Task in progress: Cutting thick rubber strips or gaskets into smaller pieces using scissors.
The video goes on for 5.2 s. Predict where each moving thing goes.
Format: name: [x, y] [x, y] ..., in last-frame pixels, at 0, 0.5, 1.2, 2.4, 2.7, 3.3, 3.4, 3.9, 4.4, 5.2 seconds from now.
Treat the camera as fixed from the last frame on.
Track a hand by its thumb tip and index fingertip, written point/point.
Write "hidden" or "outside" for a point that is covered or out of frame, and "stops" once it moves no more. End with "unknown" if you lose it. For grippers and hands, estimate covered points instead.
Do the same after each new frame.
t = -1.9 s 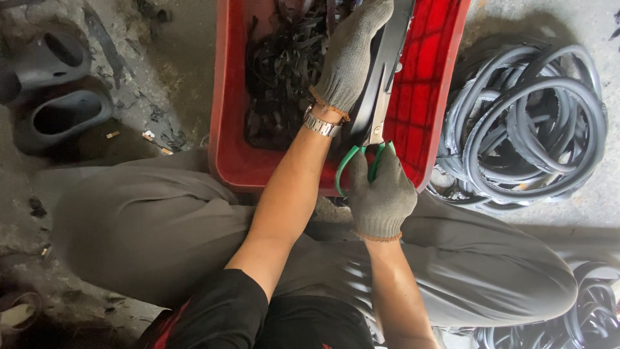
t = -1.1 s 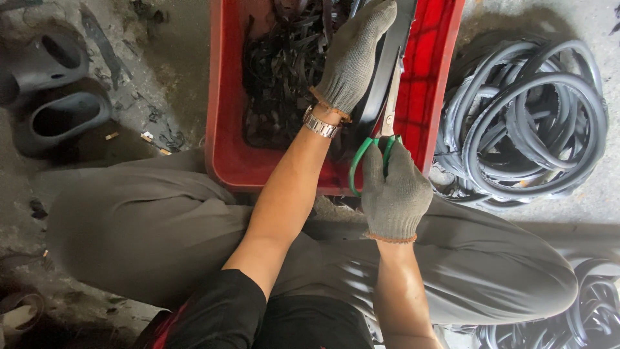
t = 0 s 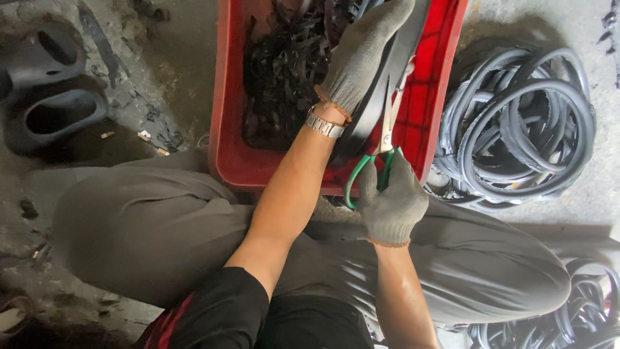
green-handled scissors: [386, 141] [385, 133] [383, 133] [384, 127] [387, 126] [393, 115] [393, 113] [397, 106] [387, 146] [381, 160]
left hand: [398, 21]/[409, 29] [401, 35]/[414, 11] [389, 23]/[401, 7] [391, 29]/[402, 5] [396, 28]/[406, 7] [397, 26]/[409, 34] [395, 25]/[403, 9] [393, 26]/[397, 5] [382, 10]/[403, 19] [392, 54]/[414, 67]
right hand: [367, 156]/[382, 157] [364, 152]/[386, 148] [362, 153]/[384, 148] [364, 147]/[383, 141] [369, 146]/[383, 144] [376, 136]/[385, 140] [377, 134]/[386, 144] [384, 130]/[393, 141] [377, 170]/[387, 169] [366, 185]/[393, 171]

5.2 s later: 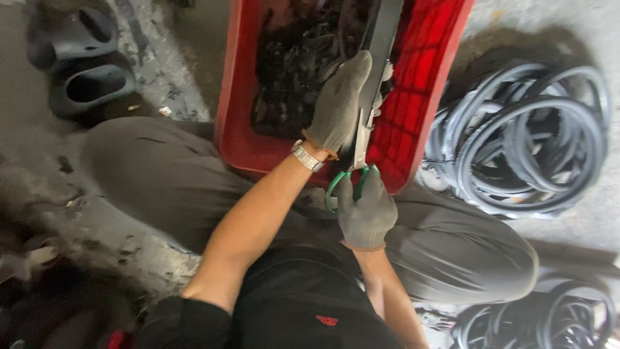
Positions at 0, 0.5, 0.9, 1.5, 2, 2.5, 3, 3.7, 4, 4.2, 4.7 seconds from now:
green-handled scissors: [359, 155] [359, 155] [362, 156] [361, 150] [384, 139] [385, 162] [373, 153] [371, 147] [372, 144] [375, 142] [379, 135]
wide black rubber gasket: [375, 68] [374, 75] [374, 81] [371, 78] [389, 81] [393, 83] [384, 80] [382, 84] [382, 82] [384, 81] [376, 83]
left hand: [363, 62]/[387, 74] [361, 71]/[382, 81] [363, 74]/[384, 79] [359, 77]/[379, 81] [374, 95]/[393, 101] [375, 82]/[390, 69] [371, 77]/[391, 83] [370, 82]/[393, 80] [367, 89]/[382, 103] [370, 87]/[383, 101] [365, 89]/[368, 80]
right hand: [345, 177]/[370, 166] [343, 174]/[366, 170] [344, 174]/[367, 169] [347, 168]/[365, 164] [373, 154]/[380, 161] [378, 179]/[383, 172] [358, 171]/[372, 171] [353, 163]/[374, 162] [356, 160]/[373, 158] [358, 160]/[374, 158] [367, 154]/[378, 154]

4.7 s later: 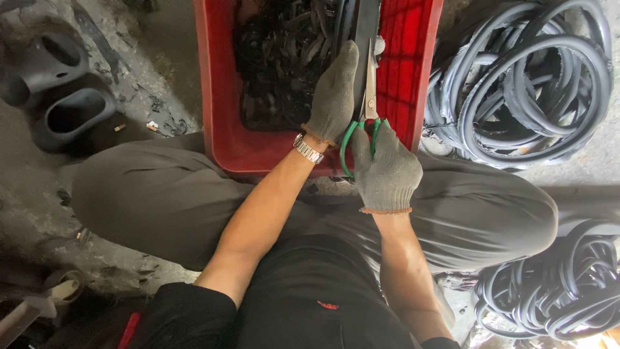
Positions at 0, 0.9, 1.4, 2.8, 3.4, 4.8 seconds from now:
green-handled scissors: [370, 107] [362, 121] [366, 103] [378, 132] [387, 143] [366, 102]
wide black rubber gasket: [363, 47] [356, 38] [365, 33] [361, 43] [381, 40] [368, 35]
left hand: [350, 57]/[356, 44] [342, 24]/[369, 27] [350, 37]/[371, 45] [350, 27]/[374, 4] [354, 42]/[397, 24] [353, 46]/[363, 33]
right hand: [360, 130]/[373, 128] [350, 141]/[367, 140] [350, 125]/[369, 126] [375, 152]/[382, 159] [382, 164]/[385, 157] [349, 125]/[367, 121]

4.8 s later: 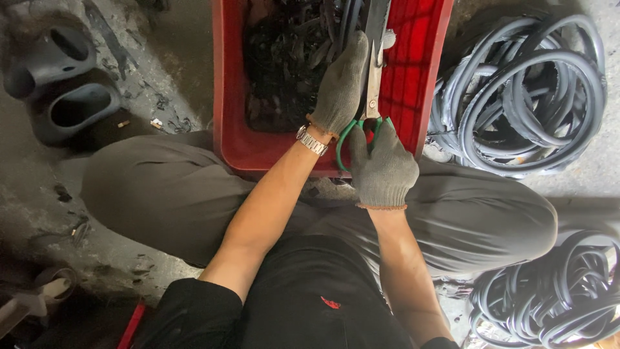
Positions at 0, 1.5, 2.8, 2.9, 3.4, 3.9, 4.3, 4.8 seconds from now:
green-handled scissors: [372, 106] [372, 124] [376, 103] [379, 101] [374, 129] [373, 131] [364, 122] [367, 125]
wide black rubber gasket: [374, 41] [371, 44] [374, 42] [375, 42] [362, 50] [378, 45] [362, 38] [367, 38]
left hand: [360, 50]/[368, 38] [359, 37]/[384, 25] [364, 52]/[366, 39] [365, 57]/[368, 43] [346, 29]/[354, 17] [368, 32]/[391, 18] [343, 32]/[350, 13] [352, 27]/[367, 44]
right hand: [355, 127]/[372, 124] [359, 141]/[374, 140] [363, 125]/[378, 128] [367, 123]/[380, 130] [369, 147]/[376, 152] [359, 154]/[375, 157] [350, 144]/[372, 145] [353, 145]/[372, 146]

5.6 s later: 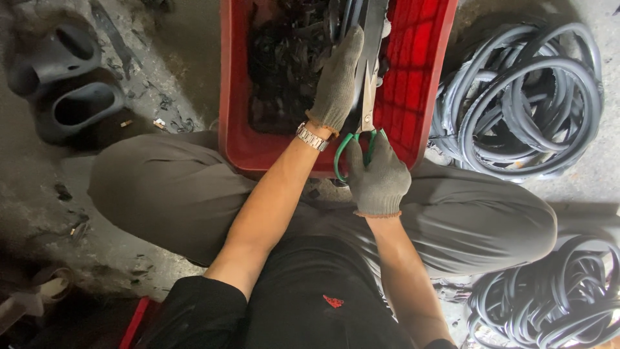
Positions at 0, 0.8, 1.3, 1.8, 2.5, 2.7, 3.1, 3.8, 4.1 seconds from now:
green-handled scissors: [367, 120] [368, 133] [370, 132] [369, 132] [368, 122] [368, 120] [373, 111] [383, 98] [364, 116]
wide black rubber gasket: [371, 45] [367, 49] [367, 50] [366, 51] [372, 48] [372, 48] [374, 45] [375, 46] [348, 52]
left hand: [352, 46]/[360, 29] [351, 39]/[371, 33] [353, 49]/[361, 29] [353, 35]/[374, 38] [359, 49]/[375, 43] [359, 53]/[361, 33] [360, 55]/[363, 37] [361, 58]/[368, 39] [338, 19]/[367, 22]
right hand: [351, 142]/[369, 141] [354, 153]/[377, 150] [358, 153]/[375, 150] [358, 151]/[375, 149] [354, 141]/[368, 138] [353, 140]/[369, 136] [358, 134]/[372, 128] [372, 125]/[381, 128] [359, 137]/[370, 139]

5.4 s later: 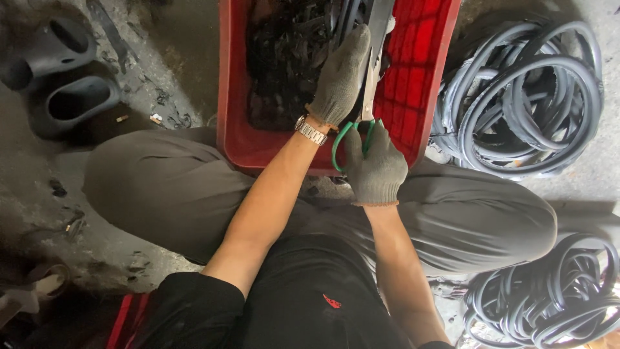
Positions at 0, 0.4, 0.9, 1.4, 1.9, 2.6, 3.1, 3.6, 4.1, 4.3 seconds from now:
green-handled scissors: [367, 110] [373, 94] [360, 121] [359, 115] [378, 99] [368, 112] [370, 107] [378, 102] [360, 132] [357, 130]
wide black rubber gasket: [376, 41] [371, 40] [358, 40] [362, 38] [385, 32] [376, 37] [378, 35] [377, 36] [360, 45] [361, 43]
left hand: [361, 41]/[381, 38] [359, 39]/[379, 22] [345, 17]/[368, 27] [349, 27]/[352, 13] [369, 44]/[373, 28] [364, 35]/[374, 19] [363, 43]/[378, 35] [362, 40]/[367, 23] [351, 11]/[378, 1] [353, 11]/outside
right hand: [351, 129]/[367, 132] [361, 116]/[374, 117] [348, 144]/[363, 139] [345, 137]/[364, 140] [366, 122]/[378, 119] [352, 134]/[369, 131] [354, 130]/[369, 130] [369, 123]/[378, 128] [351, 152]/[363, 152] [343, 151]/[364, 144]

